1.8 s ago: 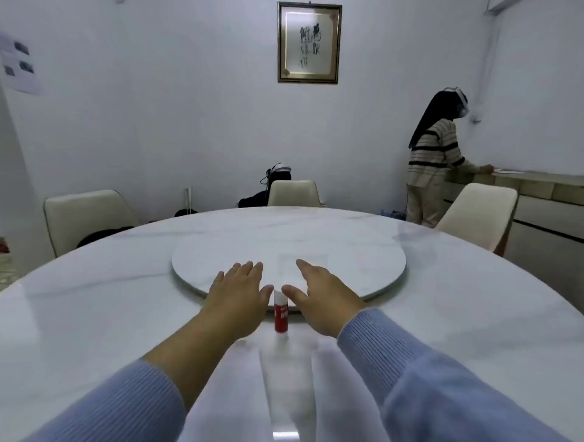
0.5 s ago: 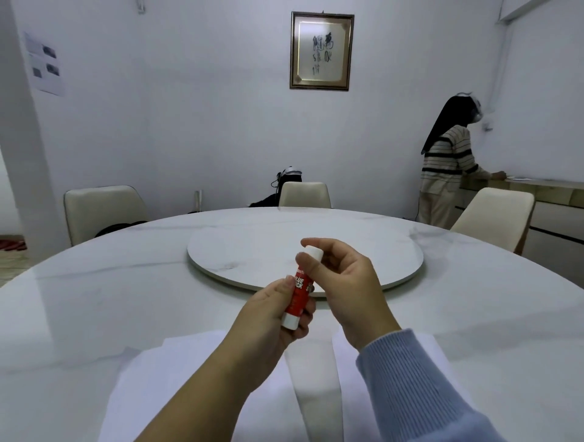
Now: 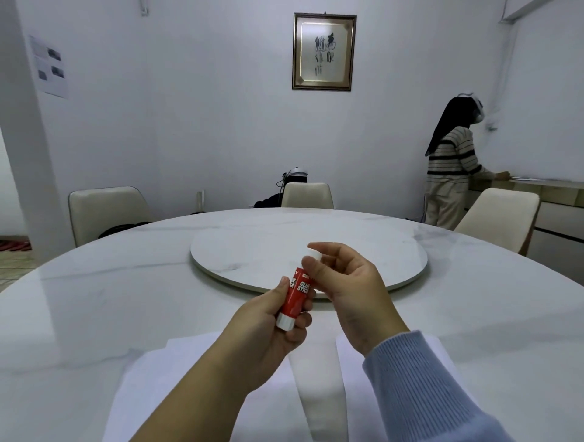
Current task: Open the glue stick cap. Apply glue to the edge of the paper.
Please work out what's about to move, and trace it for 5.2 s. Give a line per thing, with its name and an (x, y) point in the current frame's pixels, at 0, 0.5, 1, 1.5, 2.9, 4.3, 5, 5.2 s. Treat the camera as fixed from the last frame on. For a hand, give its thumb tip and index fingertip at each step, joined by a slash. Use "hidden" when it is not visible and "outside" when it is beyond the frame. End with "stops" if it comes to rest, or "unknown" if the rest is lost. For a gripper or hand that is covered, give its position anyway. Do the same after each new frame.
red and white glue stick: (297, 292) (291, 292) (297, 297) (255, 278) (291, 272) (280, 264) (285, 270) (286, 271)
white glue stick cap: (311, 257) (304, 259) (354, 227) (309, 319) hidden hidden hidden hidden
left hand: (288, 276)/(314, 291) (284, 278)/(309, 294) (288, 274)/(315, 297) (243, 267)/(271, 274) (293, 267)/(311, 266) (279, 263)/(296, 254) (284, 271)/(300, 266) (293, 268)/(306, 269)
right hand: (304, 260)/(305, 246) (303, 263)/(304, 242) (345, 232)/(355, 215) (306, 326)/(303, 313) (321, 287)/(288, 339) (306, 271)/(281, 304) (312, 273)/(284, 320) (310, 270)/(281, 303)

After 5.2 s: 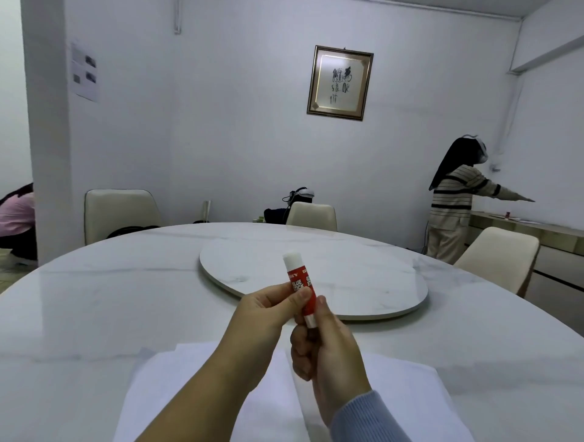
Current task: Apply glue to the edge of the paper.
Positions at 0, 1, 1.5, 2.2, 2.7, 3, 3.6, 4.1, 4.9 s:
red and white glue stick: (302, 289) (282, 321) (274, 333) outside (360, 374) (338, 346) (316, 401) (372, 347) (294, 352)
white paper sheet: (255, 404) (255, 404) (255, 404) (255, 404) (216, 425) (232, 408) (227, 410) (239, 417) (254, 427)

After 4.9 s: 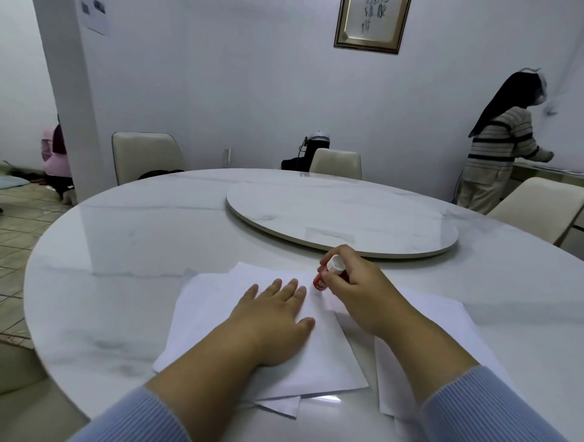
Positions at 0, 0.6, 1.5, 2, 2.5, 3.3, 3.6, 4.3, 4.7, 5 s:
red and white glue stick: (326, 276) (406, 285) (351, 305) (397, 277) (392, 273) (246, 274) (285, 274) (422, 224) (364, 249) (361, 250)
white paper sheet: (287, 337) (274, 346) (274, 335) (275, 331) (265, 333) (260, 335) stops
left hand: (310, 313)/(307, 279) (297, 314)/(329, 292) (325, 337)/(320, 288) (325, 335)/(325, 288) (327, 336)/(332, 301) (309, 343)/(287, 294) (311, 345)/(288, 293) (311, 344)/(291, 292) (309, 340)/(289, 290) (309, 339)/(288, 289)
right hand: (326, 270)/(320, 268) (422, 268)/(410, 270) (347, 294)/(342, 293) (414, 269)/(407, 265) (405, 261)/(401, 259) (250, 264)/(244, 261) (286, 264)/(283, 261) (403, 239)/(427, 226) (354, 263)/(368, 246) (357, 269)/(378, 250)

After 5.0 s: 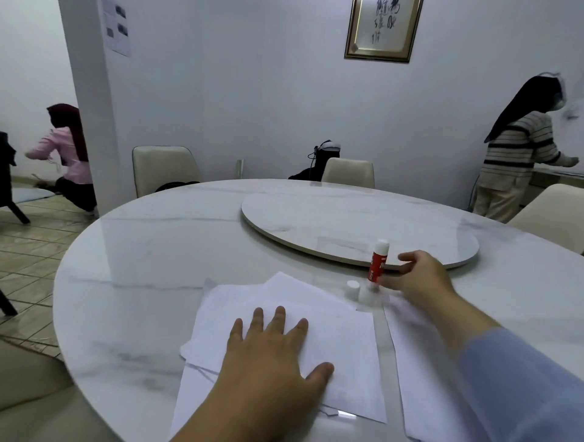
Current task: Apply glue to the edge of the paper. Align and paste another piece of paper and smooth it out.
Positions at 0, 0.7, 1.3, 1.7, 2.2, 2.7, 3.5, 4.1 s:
white paper sheet: (438, 369) (474, 378) (537, 353) (561, 295) (340, 294) (308, 330) (300, 336) (299, 341)
left hand: (329, 355)/(306, 303) (330, 351)/(306, 303) (380, 321)/(384, 286) (466, 329)/(471, 293) (267, 260)/(277, 254) (247, 316)/(252, 307) (237, 322)/(248, 312) (238, 324)/(254, 322)
right hand: (376, 282)/(396, 262) (446, 345)/(432, 297) (507, 287)/(506, 248) outside/(544, 182) (395, 305)/(395, 281) (352, 330)/(349, 322) (346, 340)/(345, 329) (347, 341)/(355, 322)

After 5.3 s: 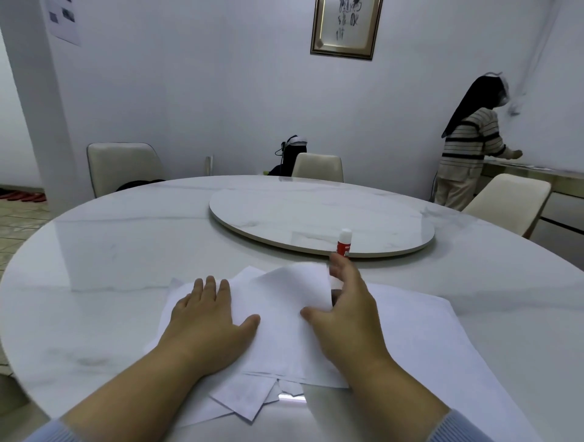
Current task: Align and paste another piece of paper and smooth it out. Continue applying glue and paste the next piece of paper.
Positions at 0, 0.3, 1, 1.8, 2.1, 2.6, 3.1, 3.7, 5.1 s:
red and white glue stick: (343, 248) (343, 248) (343, 248) (340, 248) (337, 235) (314, 266) (325, 310) (317, 261) (345, 260)
white paper sheet: (274, 324) (272, 318) (394, 217) (372, 241) stops
white paper sheet: (246, 396) (246, 396) (255, 316) (254, 321) (254, 319) (256, 329) (254, 330) (271, 347) (260, 346)
left hand: (254, 307)/(223, 268) (233, 277)/(210, 258) (272, 308)/(250, 274) (254, 301)/(271, 279) (240, 306)/(276, 293) (292, 314)/(285, 280) (292, 312)/(286, 280) (287, 310)/(293, 277) (291, 312)/(311, 290)
right hand: (310, 306)/(323, 248) (309, 298)/(296, 254) (415, 249)/(425, 227) (325, 266)/(339, 259) (332, 241)/(332, 244) (313, 259)/(313, 266) (315, 299)/(327, 305) (317, 259)/(312, 252) (353, 250)/(341, 253)

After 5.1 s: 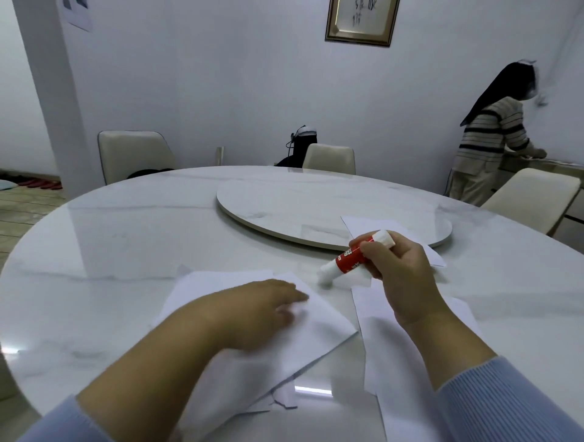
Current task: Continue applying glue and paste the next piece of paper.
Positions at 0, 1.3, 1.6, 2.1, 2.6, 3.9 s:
red and white glue stick: (355, 257) (349, 250) (309, 263) (326, 293) (381, 221) (335, 244)
white paper sheet: (260, 346) (279, 356) (273, 355) (273, 354) (238, 345) (237, 340)
left hand: (295, 310)/(317, 287) (307, 316)/(301, 278) (303, 334)/(280, 278) (303, 334)/(272, 278) (276, 312)/(215, 281) (268, 310)/(216, 283)
right hand: (364, 245)/(350, 249) (357, 244)/(344, 246) (309, 269)/(301, 252) (325, 286)/(320, 286) (374, 239)/(380, 222) (361, 260)/(362, 238)

